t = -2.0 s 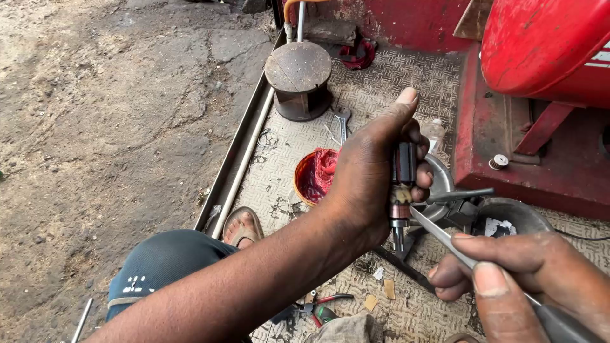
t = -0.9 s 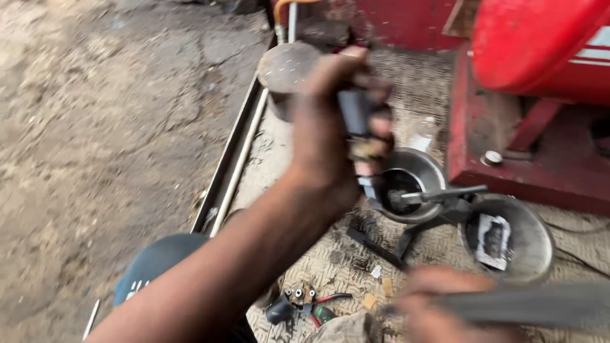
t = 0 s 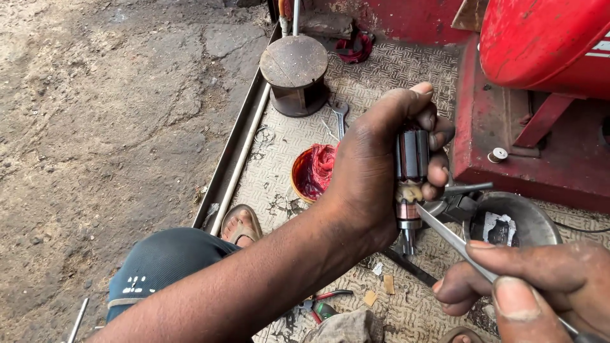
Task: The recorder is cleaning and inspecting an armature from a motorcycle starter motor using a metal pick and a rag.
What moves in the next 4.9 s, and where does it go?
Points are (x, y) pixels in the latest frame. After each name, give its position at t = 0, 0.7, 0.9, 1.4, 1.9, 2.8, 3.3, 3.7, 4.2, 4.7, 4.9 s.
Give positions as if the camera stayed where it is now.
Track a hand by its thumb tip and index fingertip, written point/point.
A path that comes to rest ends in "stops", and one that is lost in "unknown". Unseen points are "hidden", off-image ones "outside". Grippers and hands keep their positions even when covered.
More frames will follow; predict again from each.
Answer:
starter motor armature: (411, 178) (394, 178) (389, 149) (408, 170) (411, 173) (415, 185) (417, 187) (421, 194) (428, 198) (399, 171) (396, 179)
flat metal pick with dark handle: (491, 274) (465, 268) (470, 314) (513, 290) (494, 275) (495, 281) (499, 283) (506, 285) (518, 280) (520, 272) (504, 251)
left hand: (419, 88)/(424, 121) (387, 101)/(395, 124) (378, 69)/(385, 94) (416, 67)/(421, 105) (396, 69)/(421, 118) (430, 82)/(430, 125) (435, 84)/(436, 126) (444, 93)/(442, 136) (452, 110)/(444, 146) (419, 78)/(412, 112) (412, 87)/(406, 124)
right hand: (487, 275)/(466, 286) (448, 250)/(422, 268) (389, 283)/(370, 293) (587, 283)/(549, 307) (520, 272)/(483, 246) (503, 281)/(473, 268) (508, 280)/(478, 271) (492, 261)/(457, 301) (546, 266)/(503, 240) (531, 249)/(503, 234) (537, 213)/(504, 200)

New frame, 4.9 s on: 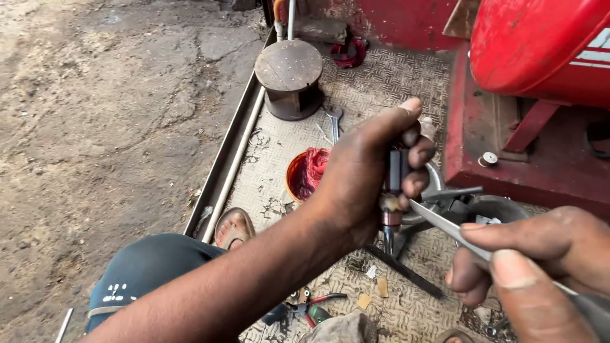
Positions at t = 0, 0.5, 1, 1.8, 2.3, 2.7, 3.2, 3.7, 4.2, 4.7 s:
starter motor armature: (394, 190) (391, 191) (391, 189) (325, 130) (394, 187) (405, 191) (401, 190) (403, 193) (401, 191) (337, 118)
flat metal pick with dark handle: (498, 261) (478, 274) (474, 278) (454, 307) (524, 280) (500, 282) (496, 279) (486, 279) (477, 279) (441, 320)
left hand: (411, 101)/(404, 136) (404, 103)/(402, 138) (401, 102)/(399, 135) (296, 38)/(301, 79) (410, 104)/(405, 136) (411, 96)/(414, 141) (402, 87)/(410, 137) (409, 100)/(409, 140) (406, 101)/(405, 141) (353, 29)/(358, 69)
right hand: (529, 225)/(498, 211) (485, 248)/(461, 231) (460, 255)/(455, 281) (427, 299)/(422, 298) (499, 256)/(473, 250) (490, 273)/(472, 249) (479, 255)/(475, 294) (474, 254)/(469, 286) (468, 269)/(450, 265) (403, 317)/(409, 320)

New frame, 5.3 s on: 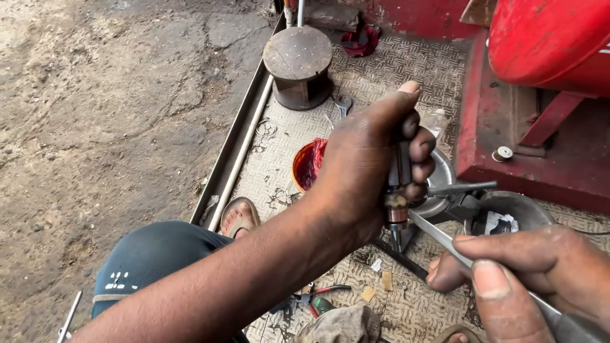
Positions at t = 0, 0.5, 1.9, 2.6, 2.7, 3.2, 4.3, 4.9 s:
starter motor armature: (398, 186) (397, 189) (371, 167) (384, 169) (384, 171) (394, 176) (338, 79) (398, 187)
flat metal pick with dark handle: (496, 277) (471, 282) (489, 260) (496, 261) (485, 266) (475, 274) hidden (490, 287)
left hand: (412, 86)/(405, 127) (409, 92)/(404, 133) (370, 67)/(389, 106) (402, 88)/(401, 117) (403, 89)/(395, 118) (412, 100)/(413, 113) outside/(389, 26) (408, 94)/(411, 111)
right hand: (482, 242)/(463, 245) (450, 275)/(435, 255) (452, 241)/(444, 210) (466, 261)/(453, 249) (483, 264)/(459, 233) (456, 236)/(443, 259) unknown

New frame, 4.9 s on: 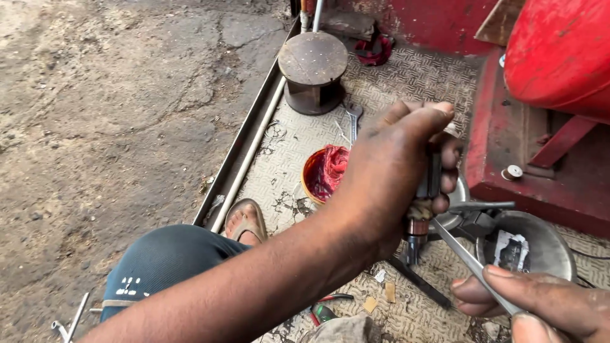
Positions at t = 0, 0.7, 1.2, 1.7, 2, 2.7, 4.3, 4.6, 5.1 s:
starter motor armature: (424, 195) (429, 200) (444, 200) (424, 182) (430, 183) (417, 188) (383, 152) (411, 187) (428, 201)
flat metal pick with dark handle: (500, 299) (491, 296) (490, 305) (489, 311) (488, 310) (466, 295) (422, 336) (496, 307) (503, 310)
left hand: (442, 107)/(441, 123) (448, 119)/(450, 126) (446, 76)/(445, 100) (432, 102)/(435, 116) (438, 101)/(441, 115) (421, 114)/(422, 129) (377, 78)/(391, 110) (428, 109)/(429, 121) (443, 124)/(448, 138)
right hand: (516, 311)/(482, 280) (497, 308)/(469, 276) unknown

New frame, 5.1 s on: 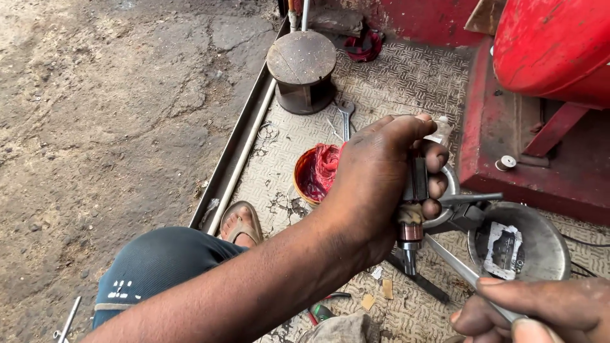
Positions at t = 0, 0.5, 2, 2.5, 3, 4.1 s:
starter motor armature: (413, 200) (416, 205) (416, 210) (412, 210) (388, 163) (394, 184)
flat metal pick with dark handle: (500, 307) (503, 309) hidden (483, 298) (463, 309) (453, 286)
left hand: (425, 122)/(431, 136) (431, 126)/(435, 141) (434, 133)/(441, 147) (427, 140)/(429, 150) (383, 90)/(393, 105) (399, 121)/(403, 124)
right hand: (493, 285)/(474, 322) (511, 296)/(486, 318) unknown

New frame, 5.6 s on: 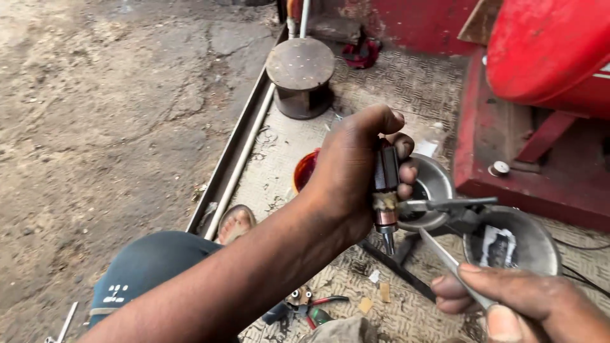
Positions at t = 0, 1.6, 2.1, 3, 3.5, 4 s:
starter motor armature: (385, 190) (404, 197) (411, 199) (410, 204) (437, 188) (453, 174)
flat metal pick with dark handle: (481, 296) (465, 300) (470, 324) (477, 299) (527, 276) (545, 274)
left hand: (398, 118)/(404, 130) (393, 79)/(417, 123) (404, 77)/(435, 126) (386, 79)/(447, 116) (429, 123)/(445, 148) (455, 170)/(474, 130)
right hand: (476, 304)/(459, 297) (440, 312)/(428, 293) (459, 306)/(451, 336) (431, 271)/(421, 273) (470, 243)/(480, 243) (478, 246)/(487, 240)

